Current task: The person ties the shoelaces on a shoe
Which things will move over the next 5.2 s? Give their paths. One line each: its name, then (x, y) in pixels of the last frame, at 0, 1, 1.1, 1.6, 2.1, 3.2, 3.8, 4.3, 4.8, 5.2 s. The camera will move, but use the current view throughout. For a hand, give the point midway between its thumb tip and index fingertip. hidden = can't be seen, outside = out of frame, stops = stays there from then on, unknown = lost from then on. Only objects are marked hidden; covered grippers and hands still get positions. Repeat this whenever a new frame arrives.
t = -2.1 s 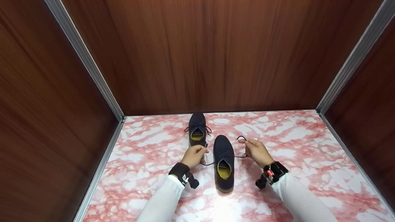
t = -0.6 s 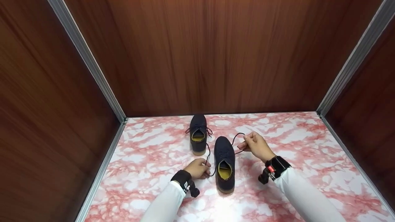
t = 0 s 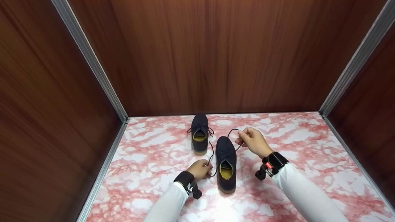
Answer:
dark shoelace: (226, 157) (223, 156) (223, 156) (215, 157) (215, 157) (216, 157) (217, 157) (220, 155) stops
left hand: (214, 166) (215, 166) (215, 167) (215, 167) (215, 166) (215, 159) (217, 160) (213, 155) (216, 148) (217, 151)
right hand: (242, 133) (226, 134) (222, 134) (220, 135) (230, 138) (226, 163) (229, 157) (232, 154) stops

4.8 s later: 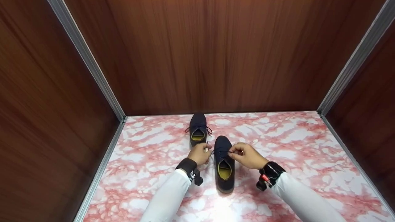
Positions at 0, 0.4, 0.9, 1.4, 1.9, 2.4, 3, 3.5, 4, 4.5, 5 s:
dark shoelace: (220, 155) (221, 154) (222, 154) (221, 155) (221, 155) (221, 156) (224, 157) (226, 159) stops
left hand: (215, 147) (215, 150) (214, 148) (212, 150) (214, 153) (216, 157) (222, 161) (226, 158) (225, 157) (226, 150) (229, 151)
right hand: (232, 153) (232, 154) (235, 152) (238, 150) (238, 149) (239, 150) (239, 149) (238, 149) (238, 148) stops

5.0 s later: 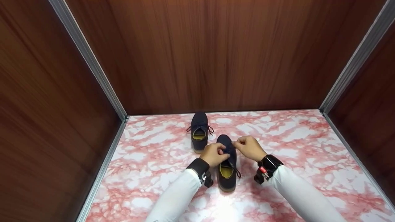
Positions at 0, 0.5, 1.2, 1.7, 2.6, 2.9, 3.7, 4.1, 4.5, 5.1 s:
left hand: (230, 150) (230, 149) (226, 149) (224, 149) stops
right hand: (238, 144) (241, 141) (245, 144) (237, 154) (230, 161) (231, 160) (234, 157) (234, 155) (232, 152) (230, 151)

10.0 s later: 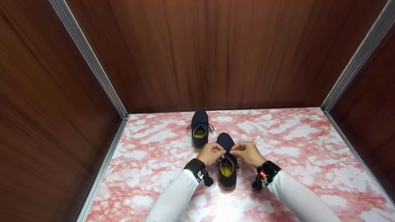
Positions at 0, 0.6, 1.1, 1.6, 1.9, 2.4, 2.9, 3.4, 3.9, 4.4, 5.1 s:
left hand: (228, 150) (228, 150) (227, 150) (224, 148) (222, 148) (216, 148) (225, 147) (223, 144) (217, 142) (217, 145) (218, 147)
right hand: (234, 150) (236, 158) (235, 158) (238, 151) (240, 148) (242, 147) (239, 154) (241, 148) (241, 146) (245, 146) (247, 153)

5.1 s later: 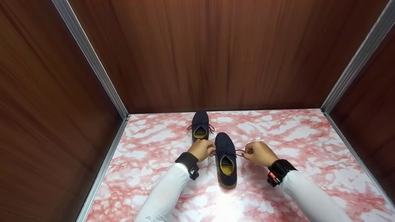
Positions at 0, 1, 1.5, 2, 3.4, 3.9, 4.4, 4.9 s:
left hand: (218, 148) (216, 150) (211, 151) (209, 152) (211, 157) (213, 156) (211, 153) (221, 158)
right hand: (247, 153) (253, 149) (257, 150) (258, 153) (258, 154) (254, 152) (249, 154) (242, 159)

